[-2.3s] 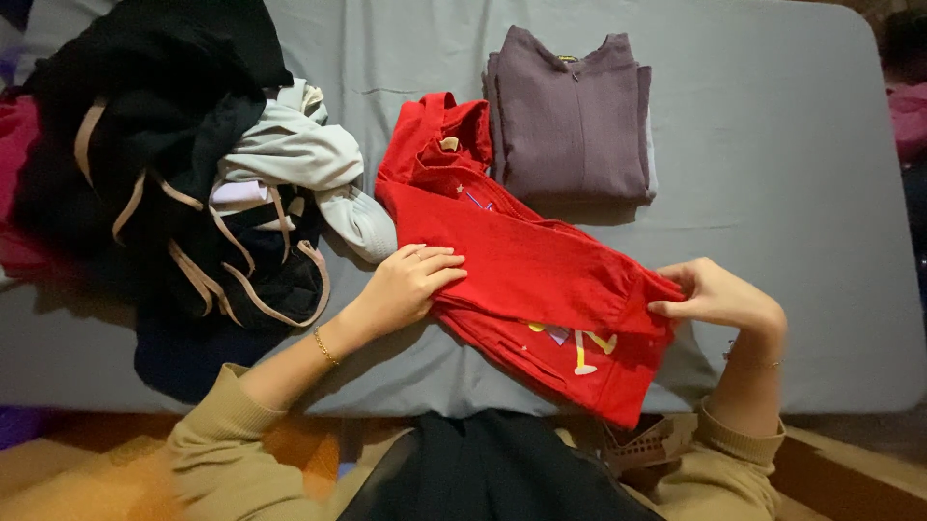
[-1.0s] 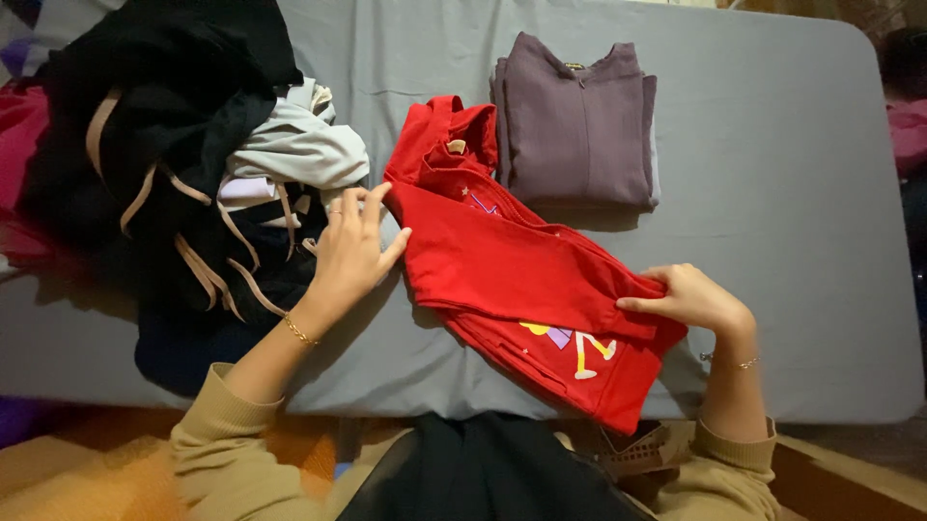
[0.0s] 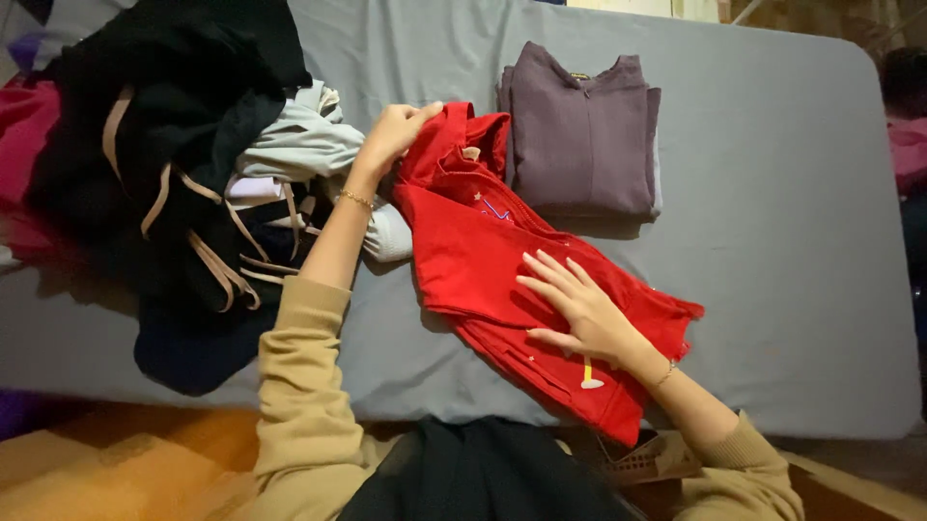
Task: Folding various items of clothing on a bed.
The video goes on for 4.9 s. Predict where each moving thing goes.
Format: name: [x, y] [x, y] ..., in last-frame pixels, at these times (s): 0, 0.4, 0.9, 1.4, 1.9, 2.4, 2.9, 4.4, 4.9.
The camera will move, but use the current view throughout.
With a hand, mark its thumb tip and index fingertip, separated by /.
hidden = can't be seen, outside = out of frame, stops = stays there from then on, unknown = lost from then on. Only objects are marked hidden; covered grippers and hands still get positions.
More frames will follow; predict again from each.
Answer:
red child's hoodie with stars: [524, 282] [521, 275] [519, 273] [515, 268] [512, 264] [516, 265] [534, 294] stops
left hand: [439, 104]/[429, 131] [406, 78]/[414, 51] [395, 83]/[397, 81] [363, 50]/[351, 11] [332, 39]/outside [336, 32]/outside [463, 169]/[496, 146] [418, 187]/[429, 158] [417, 188]/[461, 136]

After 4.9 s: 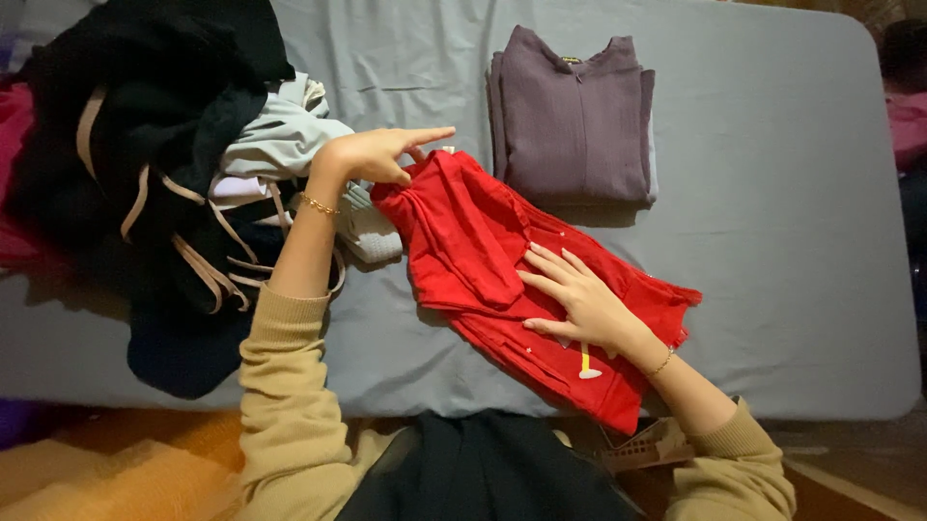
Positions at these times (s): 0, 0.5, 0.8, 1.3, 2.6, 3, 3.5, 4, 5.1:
red child's hoodie with stars: [529, 289] [529, 290] [537, 295] [556, 310] [565, 313] [562, 305] [523, 292] [463, 275] [470, 275]
left hand: [407, 184]/[450, 130] [419, 194]/[412, 164] [436, 201]/[432, 181] [511, 295]/[528, 254] [503, 296]/[516, 258] [473, 274]/[459, 232] [432, 262]/[430, 233] [364, 218]/[357, 207] [376, 217]/[365, 206]
right hand: [526, 327]/[518, 272] [526, 326]/[523, 264] [526, 326]/[514, 269] [543, 296]/[552, 254] [542, 288]/[532, 263] [534, 310]/[531, 289] [490, 317]/[483, 280] [443, 316]/[430, 274] [457, 324]/[433, 277]

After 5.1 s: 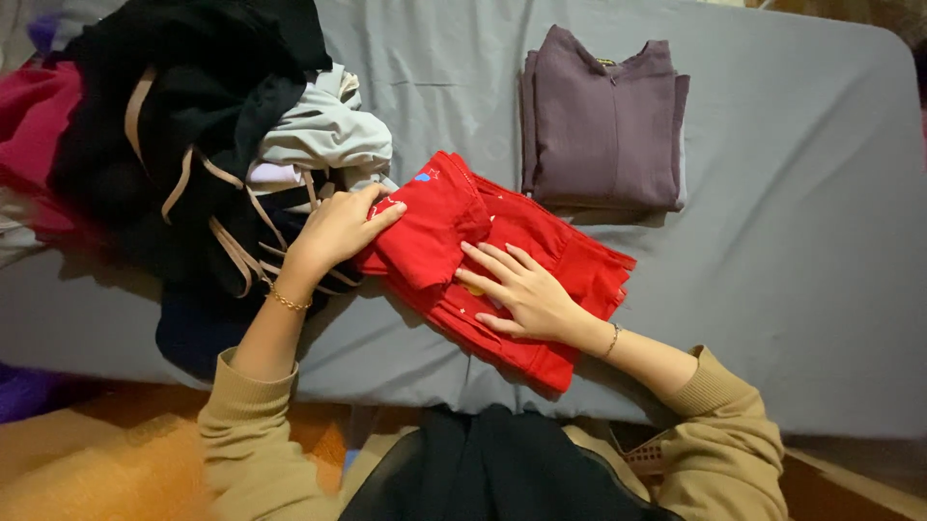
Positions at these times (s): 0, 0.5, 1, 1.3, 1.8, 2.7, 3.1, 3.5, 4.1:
red child's hoodie with stars: [492, 269] [493, 267] [491, 269] [494, 264] [503, 269] [514, 273] [537, 287] [541, 288] [549, 298]
left hand: [401, 207]/[389, 196] [410, 220]/[397, 195] [465, 275]/[448, 205] [449, 260]/[461, 218] [433, 231]/[437, 196] [440, 236]/[424, 204] [492, 335]/[511, 297] [493, 374]/[525, 334] [492, 381]/[521, 354]
right hand: [478, 317]/[456, 269] [473, 314]/[463, 264] [474, 306]/[469, 254] [475, 305]/[472, 243] [476, 309]/[470, 243] [488, 291]/[484, 254] [547, 243]/[524, 262] [550, 280]/[541, 287] [599, 312]/[585, 299]

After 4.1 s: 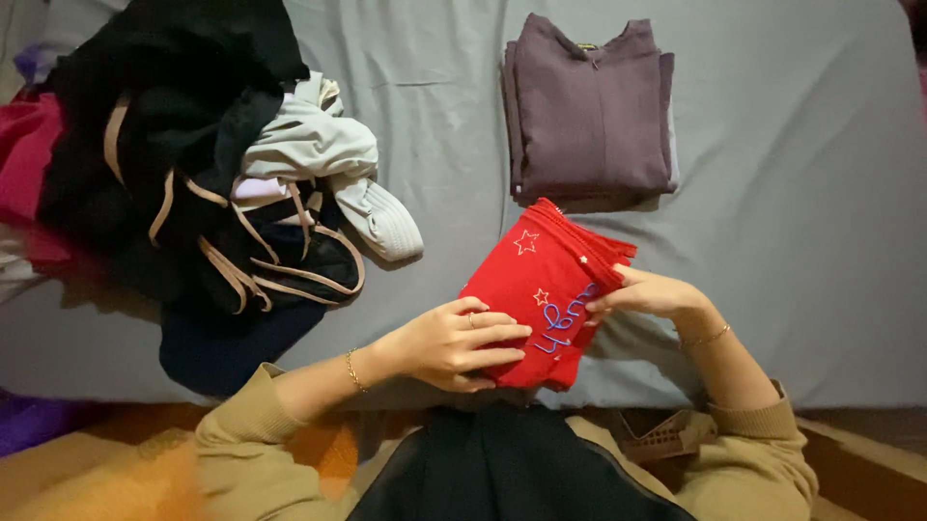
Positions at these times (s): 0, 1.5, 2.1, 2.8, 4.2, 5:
red child's hoodie with stars: [545, 294] [546, 297] [532, 293] [540, 295] [521, 330] [509, 312]
left hand: [490, 382]/[517, 353] [501, 387]/[534, 334] [561, 376]/[558, 367] [575, 346]/[591, 274] [548, 360]/[587, 282] [536, 322]/[530, 264]
right hand: [597, 305]/[583, 292] [594, 285]/[606, 222] [586, 276]/[603, 266] [594, 270]/[613, 256] [581, 342]/[559, 287] [613, 291]/[548, 281]

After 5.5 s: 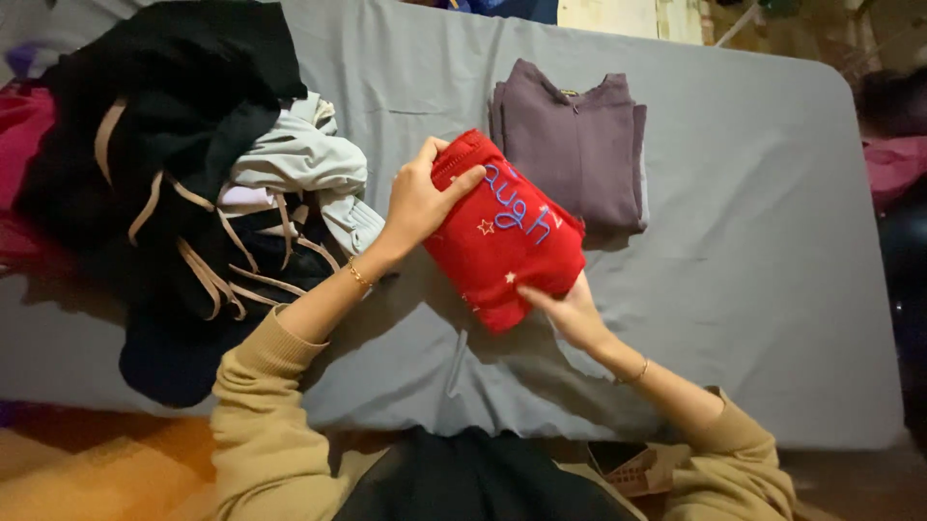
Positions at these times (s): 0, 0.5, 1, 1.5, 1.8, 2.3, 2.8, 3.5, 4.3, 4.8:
red child's hoodie with stars: [504, 229] [472, 186] [474, 192] [455, 104] [459, 130] [464, 117] [470, 140] [466, 141] [449, 137] [449, 137]
folded stack with mauve top: [574, 148] [574, 148] [574, 148] [574, 148] [588, 144] [605, 137] [595, 150] stops
left hand: [478, 168]/[452, 155] [321, 79]/[393, 130] [421, 194]/[446, 157] [413, 127]/[423, 120] [426, 144]/[429, 129] [428, 140]/[435, 113] [431, 155]/[438, 136] [419, 147]/[393, 99] [497, 448]/[539, 402] [463, 303]/[493, 290]
right hand: [526, 291]/[541, 240] [547, 141]/[524, 129] [532, 133]/[509, 110] [635, 114]/[644, 160] [614, 143]/[623, 149] [644, 129]/[649, 128] [764, 119]/[805, 125] [806, 195]/[858, 183] [841, 265]/[888, 255] [753, 240]/[716, 201]

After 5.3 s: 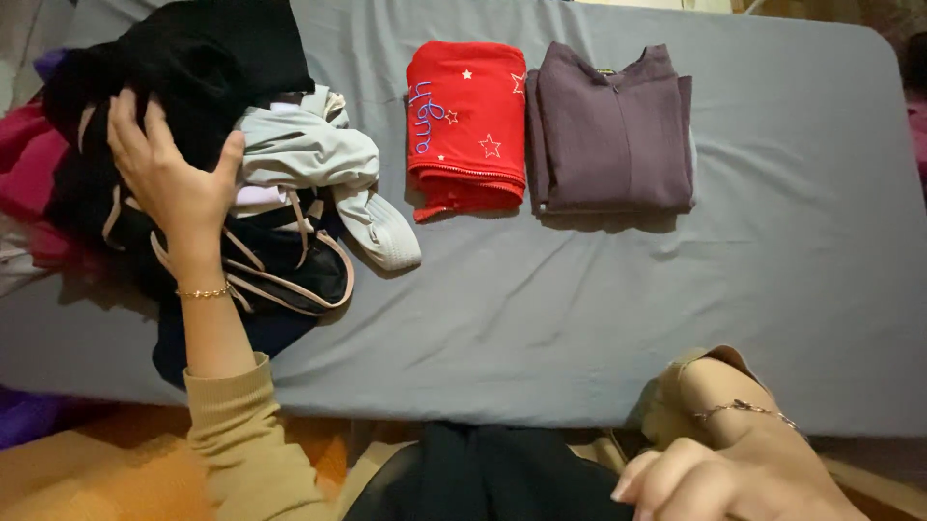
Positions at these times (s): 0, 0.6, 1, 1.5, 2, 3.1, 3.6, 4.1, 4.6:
black garment with tan stripes: [217, 210] [305, 190] [461, 272] [460, 280] [469, 286] [404, 240] [404, 204] [502, 181] [516, 205]
left hand: [236, 144]/[162, 109] [382, 255]/[365, 240] [483, 324]/[490, 307] [376, 246]/[366, 191] [518, 233]/[497, 153] [217, 77]/[195, 77] [13, 92]/[5, 83] [282, 186]/[294, 173] [350, 270]/[379, 255]
right hand: outside [661, 359]/[537, 291] [512, 334]/[496, 261] [558, 294]/[533, 271] [532, 237]/[547, 194] [590, 361]/[606, 338] [745, 243]/[742, 223] [898, 175]/[925, 145] [765, 181]/[770, 205]

